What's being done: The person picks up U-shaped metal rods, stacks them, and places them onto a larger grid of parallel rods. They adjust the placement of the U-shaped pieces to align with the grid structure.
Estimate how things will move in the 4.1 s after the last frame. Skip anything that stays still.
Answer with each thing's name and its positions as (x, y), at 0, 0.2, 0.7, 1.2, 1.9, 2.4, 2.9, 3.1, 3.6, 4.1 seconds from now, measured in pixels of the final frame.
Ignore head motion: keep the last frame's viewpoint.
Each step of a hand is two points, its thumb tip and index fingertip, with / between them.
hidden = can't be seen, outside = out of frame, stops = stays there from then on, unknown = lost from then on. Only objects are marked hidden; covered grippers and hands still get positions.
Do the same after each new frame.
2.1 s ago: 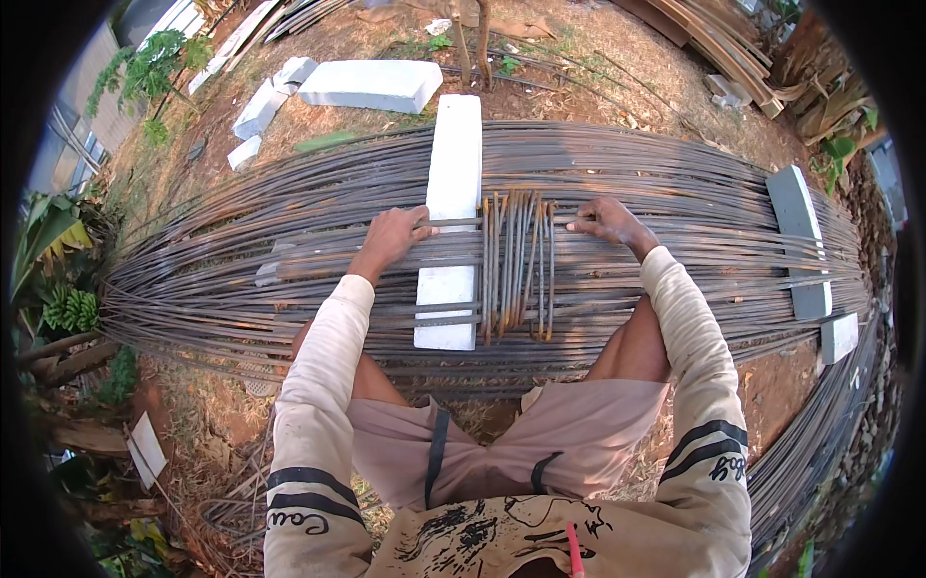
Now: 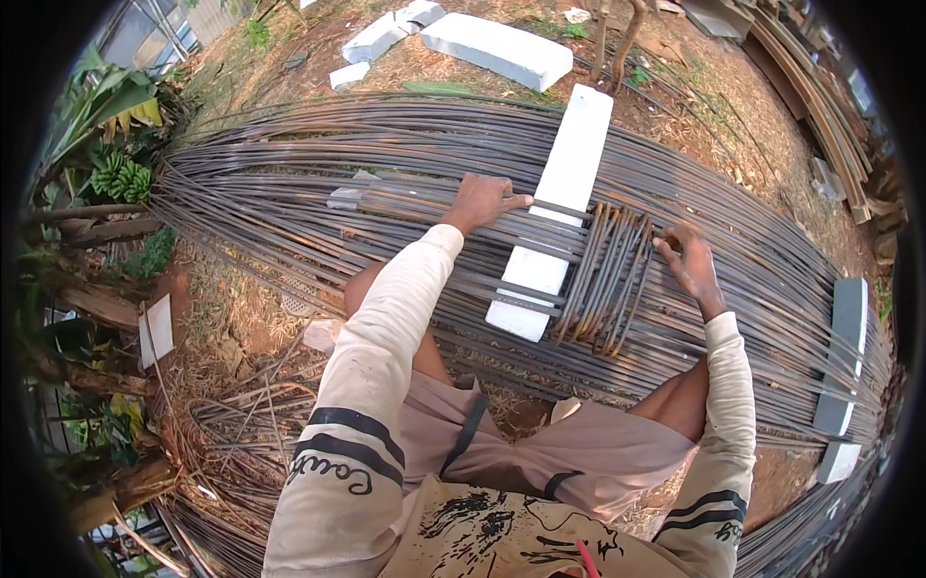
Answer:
stack of bent rebar stirrups: (605, 279) (605, 279) (604, 270) (602, 274) (577, 264) (593, 276) (605, 261) (609, 242) stops
bundle of long straight rebar rods: (673, 301) (666, 299) (668, 291) (668, 291) (651, 298) (655, 290) (661, 278) (667, 260) (674, 264) (673, 266)
left hand: (524, 202)/(494, 200) (528, 201)/(500, 197) (591, 223)/(588, 190) (584, 218)/(588, 194) (416, 163)/(414, 174) (385, 239)/(409, 222) (407, 172)/(429, 145) (419, 155)/(438, 131) (398, 205)/(423, 181) (516, 201)/(504, 172)
right hand: (654, 240)/(660, 236) (652, 244)/(659, 234) (596, 281)/(639, 256) (584, 336)/(621, 307) (694, 365)/(675, 352) (717, 293)/(710, 257) (735, 284)/(726, 242) (738, 270)/(727, 228) (713, 307)/(697, 278) (697, 295)/(690, 290)

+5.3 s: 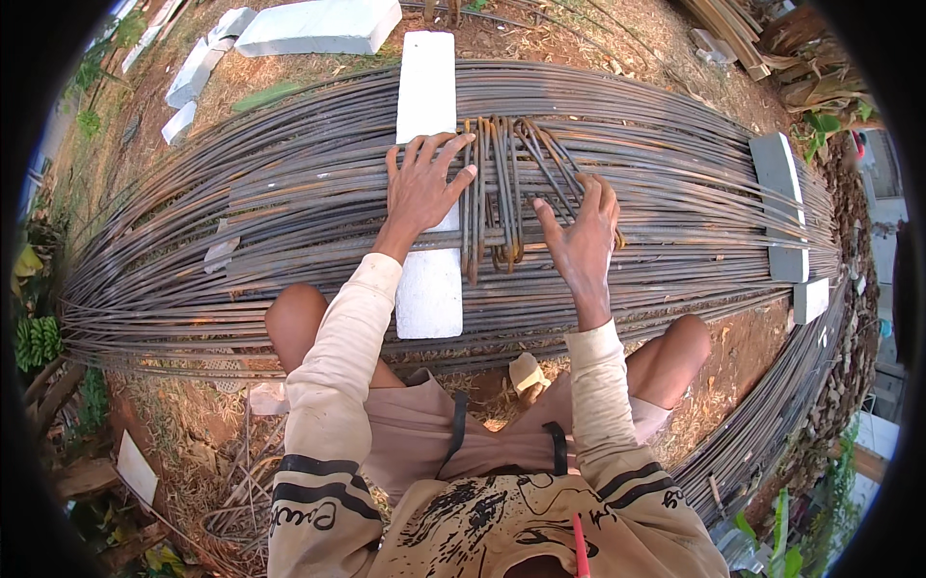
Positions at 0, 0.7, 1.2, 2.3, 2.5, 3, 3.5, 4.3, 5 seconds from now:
stack of bent rebar stirrups: (532, 192) (547, 190) (542, 184) (532, 183) (532, 185) (538, 192) (528, 191) (629, 186) (646, 202)
bent rebar stirrup: hidden hidden hidden hidden hidden hidden hidden (575, 185) (538, 199)
left hand: (474, 170)/(468, 140) (478, 151)/(471, 119) (464, 152)/(459, 125) unknown
right hand: (543, 203)/(587, 176) (482, 205)/(499, 181) (517, 193)/(539, 149) (543, 210)/(574, 160) (551, 207)/(573, 162) (539, 186)/(597, 169) (528, 194)/(579, 175) (632, 203)/(668, 185) (555, 239)/(564, 233)

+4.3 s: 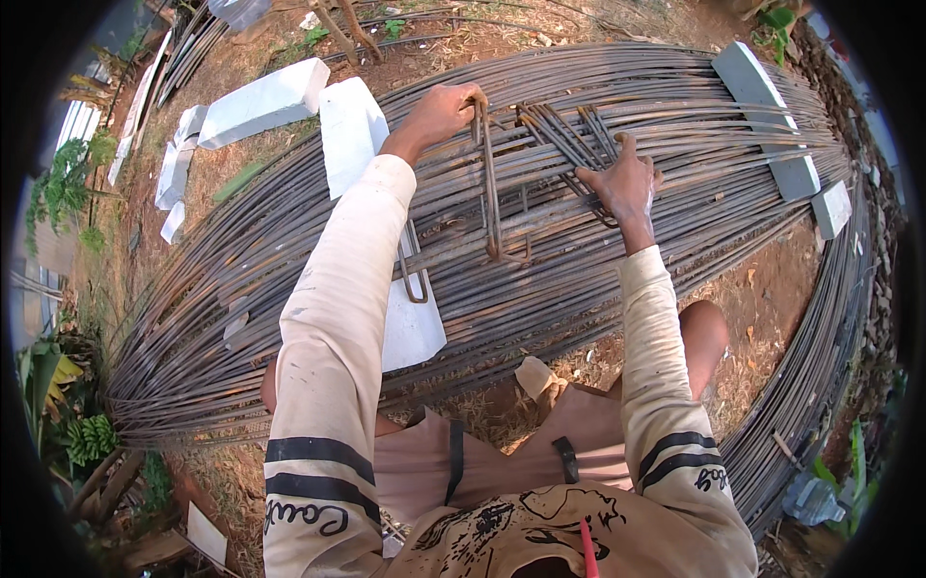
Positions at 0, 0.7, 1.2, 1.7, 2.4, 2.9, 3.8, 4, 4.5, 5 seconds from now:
stack of bent rebar stirrups: (576, 156) (593, 167) (590, 168) (583, 170) (593, 169) stops
bundle of long straight rebar rods: (543, 185) (543, 185) (543, 185) (543, 185) (543, 185) (511, 197) (515, 200) (515, 199) (523, 195) (538, 189)
bent rebar stirrup: (412, 253) (412, 253) (412, 253) (412, 253) (412, 253) (401, 238) (406, 235) (404, 231) (408, 236) (425, 264)
bent rebar stirrup: (489, 181) (467, 207) (467, 203) (493, 198) stops
left hand: (475, 109)/(485, 100) (449, 143)/(464, 136) (448, 140)/(464, 133) (448, 137)/(462, 128) (391, 180)/(394, 152) (391, 179)/(398, 159) (388, 174)/(392, 158) (386, 177)/(390, 158) (392, 172)/(400, 151) (480, 129)/(475, 128)
right hand: (586, 173)/(619, 139) (506, 239)/(517, 229) (556, 223)/(560, 220) (609, 211)/(614, 209) (418, 300)/(432, 259) (424, 303)/(439, 266) (429, 300)/(440, 283) (425, 301)/(439, 281) (516, 265)/(528, 243) (531, 262)/(536, 243)

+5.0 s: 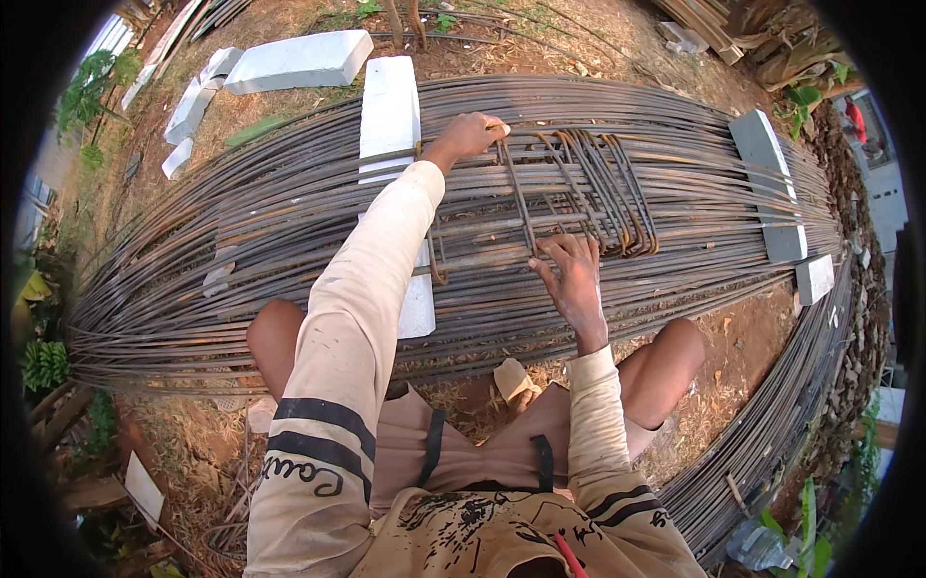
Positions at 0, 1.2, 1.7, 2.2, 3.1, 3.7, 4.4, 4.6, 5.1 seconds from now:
stack of bent rebar stirrups: (606, 194) (606, 194) (606, 194) (606, 194) (606, 194) (606, 194) (586, 172) (574, 173) (609, 192)
bent rebar stirrup: (435, 238) (435, 238) (435, 238) (431, 209) (434, 209) (439, 208) (438, 240) stops
left hand: (512, 130)/(505, 129) (519, 132)/(513, 126) (435, 129)/(441, 120) (412, 155)/(414, 143) (413, 155)/(410, 143) (411, 155)/(407, 143) (539, 154)/(507, 133) (544, 152)/(511, 131) (552, 143)/(514, 124)
right hand: (536, 261)/(544, 244) (528, 261)/(540, 242) (532, 259)/(547, 240) (532, 242)/(541, 235) (538, 243)/(549, 238) (643, 229)/(648, 213) (592, 206)/(607, 166) (594, 207)/(605, 170) (652, 261)/(660, 250)

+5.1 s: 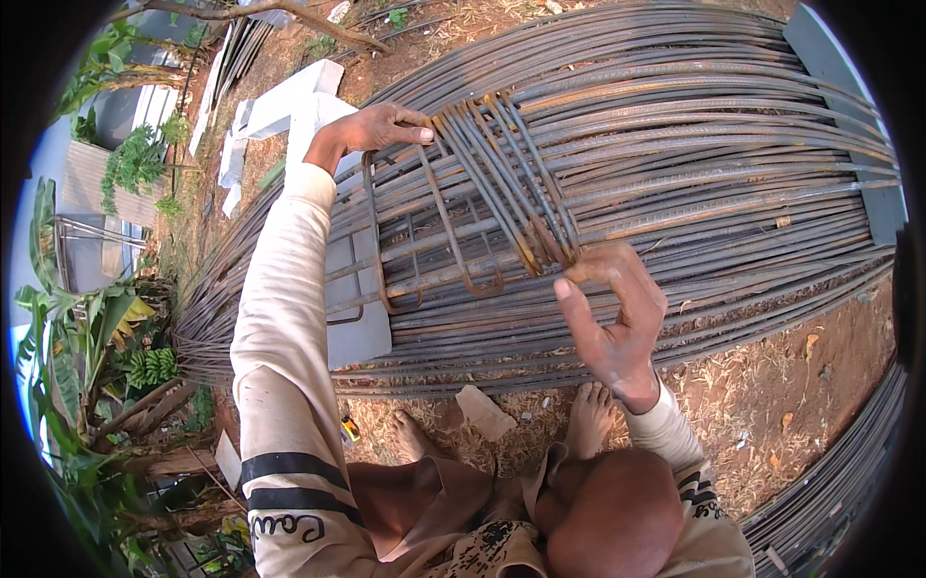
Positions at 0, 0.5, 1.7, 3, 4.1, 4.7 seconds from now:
stack of bent rebar stirrups: (506, 184) (517, 183) (549, 177) (659, 151) stops
bent rebar stirrup: (451, 221) (451, 221) (451, 221) (497, 199) (482, 192) (472, 200)
left hand: (434, 139)/(422, 123) (442, 136)/(444, 121) (477, 119)/(487, 90) (477, 117)/(482, 104) (450, 112)/(456, 102) (403, 121)/(393, 151)
right hand: (565, 295)/(577, 274) (546, 280)/(594, 226) (579, 269)/(604, 248) (528, 271)/(526, 263) (514, 279)/(523, 267) (412, 314)/(441, 268)

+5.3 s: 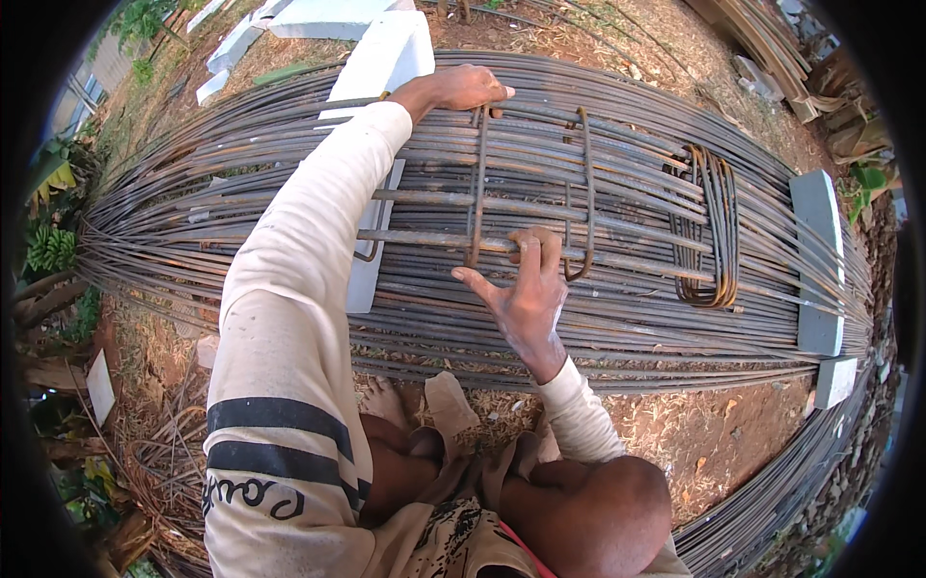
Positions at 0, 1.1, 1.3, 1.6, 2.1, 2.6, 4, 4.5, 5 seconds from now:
stack of bent rebar stirrups: (703, 227) (703, 227) (703, 227) (703, 227) (703, 227) (707, 229) (704, 227) (700, 231) (742, 238)
bent rebar stirrup: (583, 194) (583, 194) (579, 192) (589, 199) (590, 200) (590, 227) stops
left hand: (517, 92)/(492, 112) (560, 93)/(550, 89) (580, 114)/(577, 104) (582, 121)/(576, 113) (593, 110)/(584, 99) (691, 152)/(669, 144) (686, 142)/(665, 127) (694, 158)/(679, 146) (722, 170)/(707, 153)
right hand: (461, 270)/(517, 237) (632, 288)/(640, 286) (572, 278)/(597, 256) (567, 270)/(590, 248) (619, 279)/(640, 269) (698, 299)/(711, 299) (686, 294)/(725, 301) (699, 298)/(713, 292) (746, 294)/(750, 292)

